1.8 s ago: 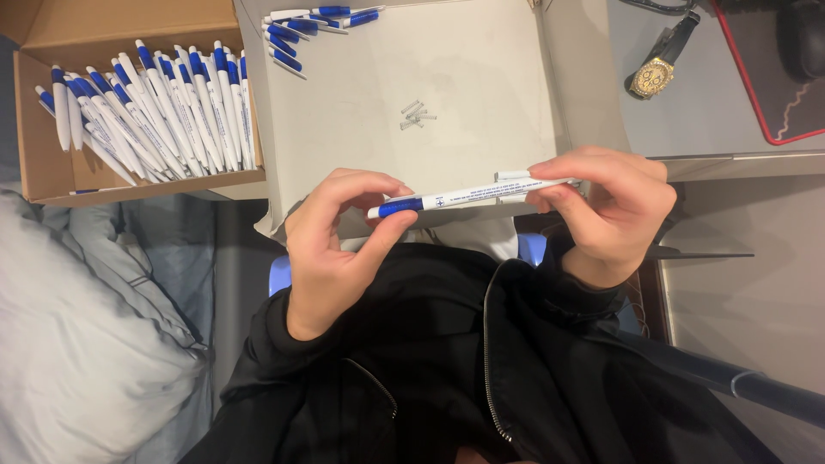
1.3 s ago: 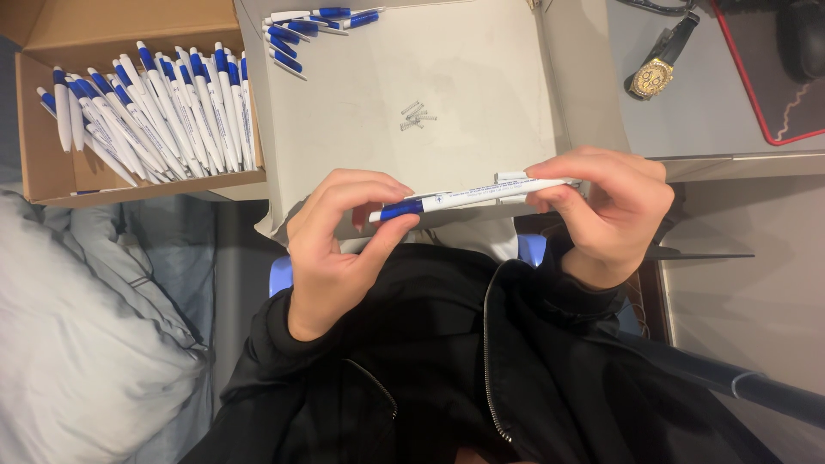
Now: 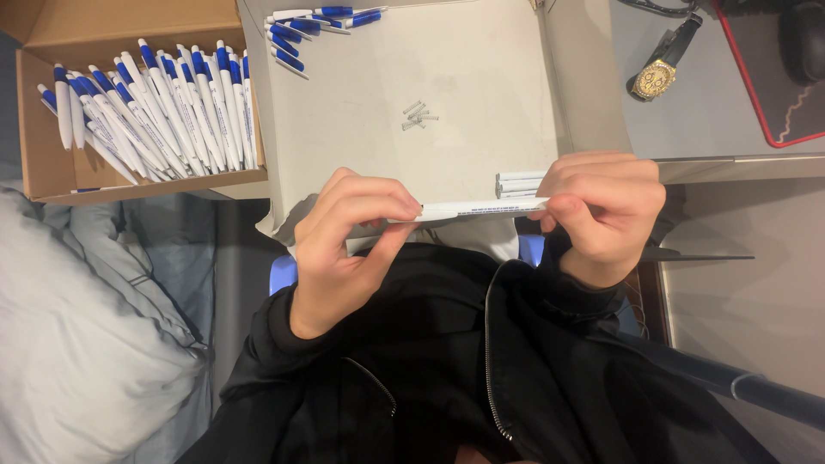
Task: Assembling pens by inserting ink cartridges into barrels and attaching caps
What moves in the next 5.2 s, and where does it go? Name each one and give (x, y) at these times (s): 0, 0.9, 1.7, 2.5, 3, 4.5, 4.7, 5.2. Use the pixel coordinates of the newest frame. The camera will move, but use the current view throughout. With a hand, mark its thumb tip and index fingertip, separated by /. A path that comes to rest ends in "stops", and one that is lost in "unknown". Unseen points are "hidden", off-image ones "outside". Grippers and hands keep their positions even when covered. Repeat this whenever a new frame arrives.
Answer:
white pen with blue cap: (472, 209) (478, 205) (473, 198) (473, 188) (473, 188) (474, 191) (471, 195) (473, 199)
left hand: (411, 206)/(409, 215) (425, 226)/(413, 210) (396, 205)/(398, 190) (400, 200)/(387, 178) (402, 200)/(394, 184) (409, 202)/(395, 197) (407, 205)/(396, 204) (403, 205)/(399, 220)
right hand: (555, 196)/(547, 222) (568, 204)/(548, 210) (541, 180)/(544, 170) (533, 176)/(538, 167) (532, 173)/(536, 172) (539, 183)/(532, 173) (535, 181)/(526, 178) (543, 189)/(529, 212)

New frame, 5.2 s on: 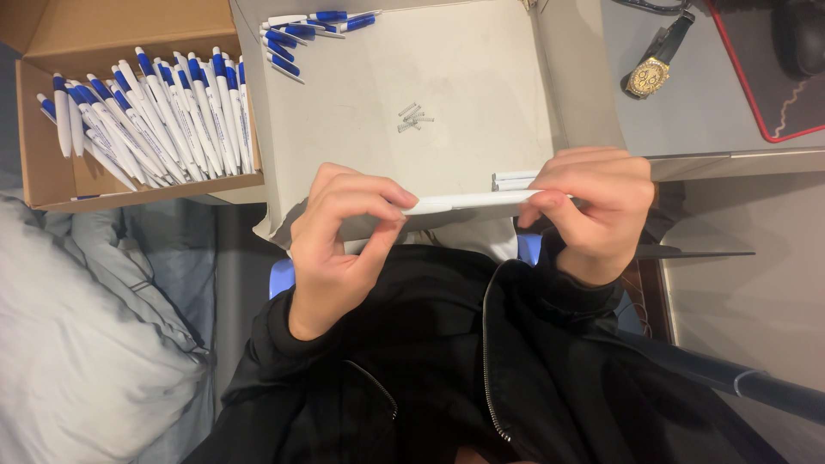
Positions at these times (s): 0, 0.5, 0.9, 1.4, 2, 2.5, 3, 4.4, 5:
white pen with blue cap: (468, 200) (468, 204) (469, 186) (463, 196) (468, 196) (470, 195) (395, 184) (189, 90) hidden
left hand: (398, 206)/(394, 221) (387, 206)/(396, 240) (400, 203)/(391, 194) (389, 199)/(412, 195) (402, 207)/(400, 198) (407, 207)/(398, 201) (334, 194)/(291, 185) (187, 129)/(200, 78) (208, 116)/(214, 69)
right hand: (537, 188)/(525, 212) (541, 191)/(543, 223) (534, 173)/(525, 172) (533, 183)/(533, 169) (529, 177)/(530, 169) (527, 184)/(531, 172) (554, 161)/(545, 158) (523, 144)/(536, 165) (522, 145)/(538, 166)

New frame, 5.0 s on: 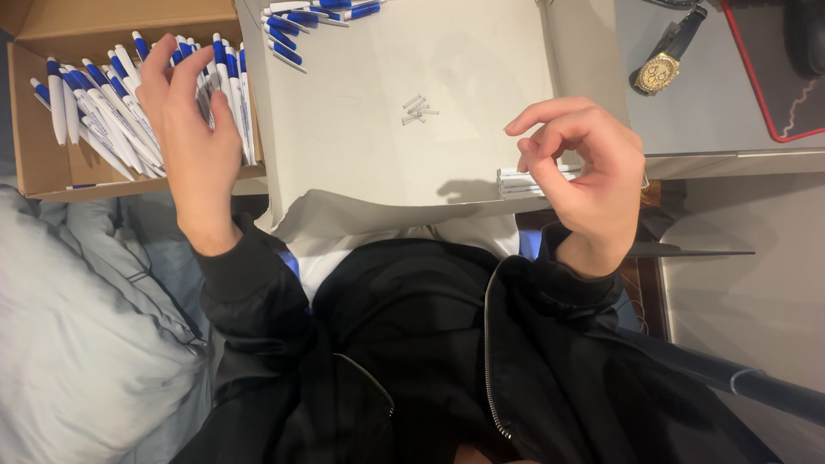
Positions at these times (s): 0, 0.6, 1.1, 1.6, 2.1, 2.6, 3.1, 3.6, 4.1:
left hand: (207, 103)/(214, 55) (275, 127)/(307, 106) (344, 133)/(363, 128) (362, 144)/(368, 150) (359, 166)/(366, 171) (347, 209)/(346, 208) (340, 210)/(340, 214) (366, 127)/(360, 128) (397, 89)/(398, 79)
right hand: (530, 138)/(546, 161) (563, 140)/(560, 161) (528, 136)/(521, 148) (518, 141)/(508, 148) (515, 168)/(511, 164) (518, 180)/(517, 171) (519, 172)/(516, 169) (518, 167)/(526, 165) (519, 166)/(526, 164)

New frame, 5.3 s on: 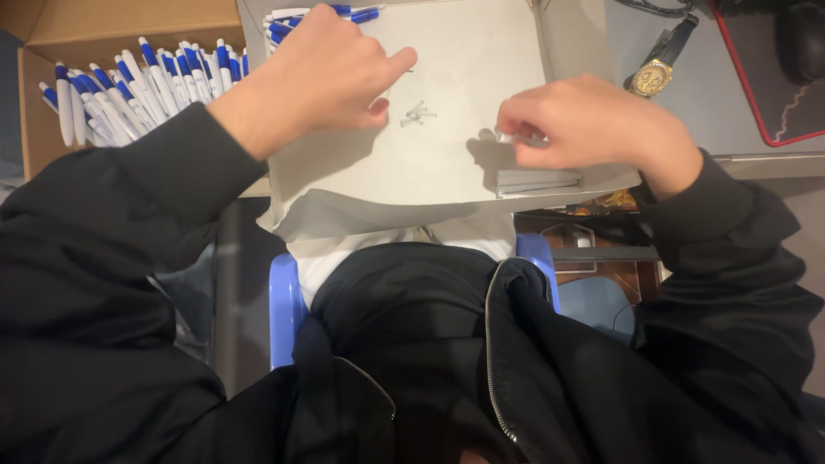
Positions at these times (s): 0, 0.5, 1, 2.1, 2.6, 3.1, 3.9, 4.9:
white pen barrel: (531, 139) (519, 123) (508, 138) (585, 174) (598, 208) (574, 210) (585, 206) (580, 203)
thin white ink cartridge: hidden hidden hidden (445, 186) (449, 212) (459, 219) (449, 204) (449, 203)
small metal spring: (410, 70) (437, 102) (467, 156) (487, 180) (497, 207) (479, 210) (485, 201) (485, 197)
left hand: (383, 98)/(376, 67) (404, 122)/(401, 95) (442, 157)/(441, 141) (383, 167)/(435, 162) (433, 212)/(437, 191) (436, 211)/(451, 197) (438, 203)/(425, 196) (435, 197)/(419, 202)
right hand: (528, 146)/(526, 143) (514, 129)/(501, 119) (460, 166)/(449, 151) (510, 184)/(510, 180) (523, 213)/(521, 207) (510, 219)/(502, 205) (512, 206)/(498, 200) (511, 204)/(499, 190)

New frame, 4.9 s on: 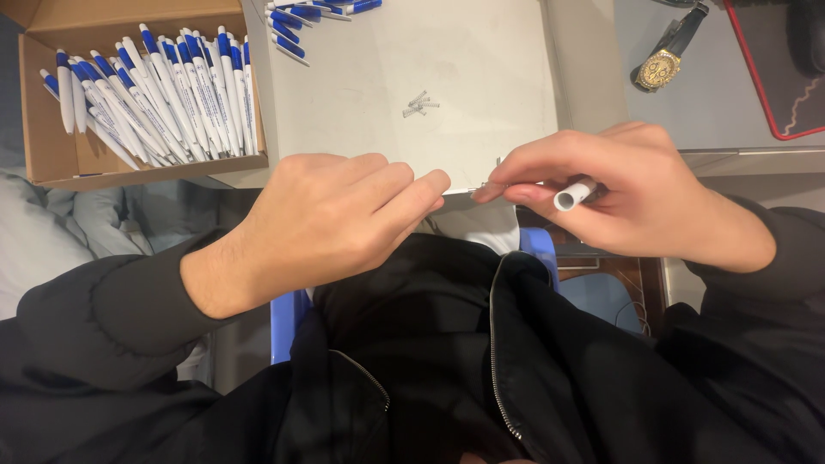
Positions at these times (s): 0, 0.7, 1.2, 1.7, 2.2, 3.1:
white pen barrel: (580, 192) (569, 196) (545, 198) (520, 175) (511, 190) (525, 146)
thin white ink cartridge: (447, 193) (448, 194) (463, 199) (434, 184) (459, 192) (471, 169)
small metal spring: (483, 187) (482, 190) (476, 198) (447, 183) hidden hidden
left hand: (433, 186)/(417, 192) (436, 191)/(422, 189) (453, 196)/(427, 197) (420, 177)/(397, 187) (438, 188)/(420, 188) (448, 160)/(434, 166)
right hand: (510, 194)/(498, 180) (503, 203)/(487, 181) (501, 200)/(480, 187) (492, 203)/(469, 177) (486, 206)/(465, 191) (493, 149)/(481, 133)

